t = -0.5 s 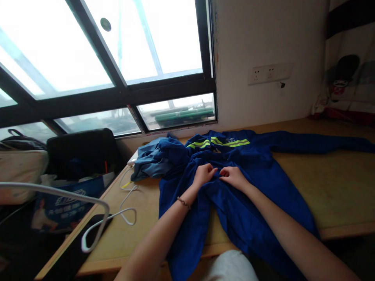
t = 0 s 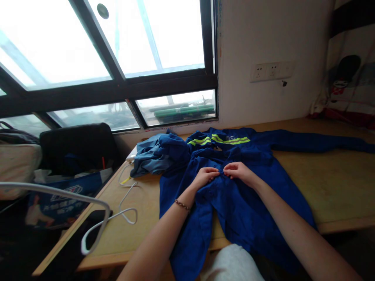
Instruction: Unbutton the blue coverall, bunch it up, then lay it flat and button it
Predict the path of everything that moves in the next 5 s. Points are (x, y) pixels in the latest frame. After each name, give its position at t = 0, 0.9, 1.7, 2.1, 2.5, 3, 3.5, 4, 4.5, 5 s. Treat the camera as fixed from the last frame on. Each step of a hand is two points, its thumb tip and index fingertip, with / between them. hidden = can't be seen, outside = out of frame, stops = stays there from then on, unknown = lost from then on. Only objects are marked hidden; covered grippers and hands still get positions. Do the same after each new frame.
left hand: (220, 174)/(220, 173) (221, 176)/(222, 176) (222, 178)/(217, 177) (224, 178)/(220, 178) (209, 168)/(207, 169) (235, 192)/(228, 193) (222, 182)/(215, 181) (224, 177)/(221, 178) (222, 174)/(220, 172) (222, 175)/(223, 173)
right hand: (224, 173)/(223, 173) (223, 172)/(225, 174) (220, 175)/(221, 179) (226, 168)/(226, 173) (238, 160)/(237, 165) (236, 160)/(237, 165) (234, 162)/(235, 166) (233, 159)/(234, 161) (225, 168)/(225, 173) (227, 171)/(227, 172)

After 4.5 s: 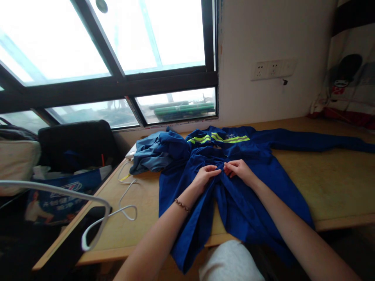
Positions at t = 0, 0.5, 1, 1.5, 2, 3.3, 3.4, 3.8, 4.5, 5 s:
blue coverall with reflective stripes: (229, 181) (228, 182) (227, 183) (229, 183) (228, 184) (224, 180) (224, 181) (226, 183) (172, 142) (172, 146)
left hand: (222, 171)/(220, 169) (222, 172)/(223, 170) (221, 172)/(221, 171) (221, 173)/(222, 170) (225, 176)/(218, 168) (209, 171)/(194, 151) (218, 175)/(198, 151) (222, 173)/(219, 165) (172, 146)/(169, 141) (182, 161)/(173, 149)
right hand: (225, 165)/(224, 171) (227, 169)/(226, 170) (225, 169)/(225, 170) (224, 169)/(226, 171) (219, 170)/(225, 174) (232, 163)/(230, 158) (225, 167)/(221, 160) (222, 173)/(211, 171) (246, 161)/(240, 163) (246, 164)/(240, 166)

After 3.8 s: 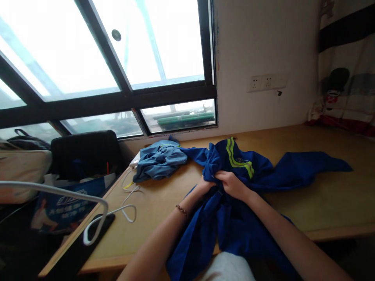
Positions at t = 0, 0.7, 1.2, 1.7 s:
blue coverall with reflective stripes: (223, 191) (173, 152) (173, 155) (171, 159)
left hand: (220, 181)/(217, 173) (173, 156)/(171, 150) (182, 170)/(174, 158) (221, 192)/(225, 188)
right hand: (219, 182)/(208, 180) (243, 170)/(237, 171) (244, 172)/(238, 174) (241, 175)/(237, 177)

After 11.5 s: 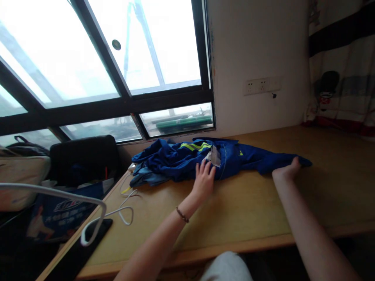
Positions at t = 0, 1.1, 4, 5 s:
blue coverall with reflective stripes: (211, 160) (214, 170) (235, 199) (232, 211)
left hand: (212, 178)/(218, 169) (196, 175)/(196, 167) (229, 201)/(227, 201) outside

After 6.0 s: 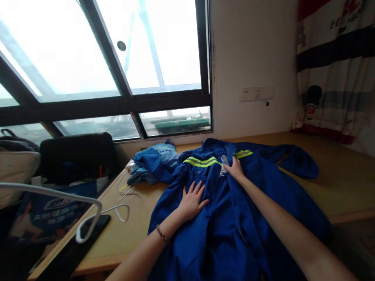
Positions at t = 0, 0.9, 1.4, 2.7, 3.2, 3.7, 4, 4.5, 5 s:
left hand: (209, 201)/(207, 186) (212, 170)/(213, 171) (210, 172)/(209, 170) (215, 167)/(214, 166) (216, 167)/(215, 167) (217, 167)/(215, 169) (215, 166)/(212, 168) (213, 167)/(209, 164) (214, 168)/(210, 163)

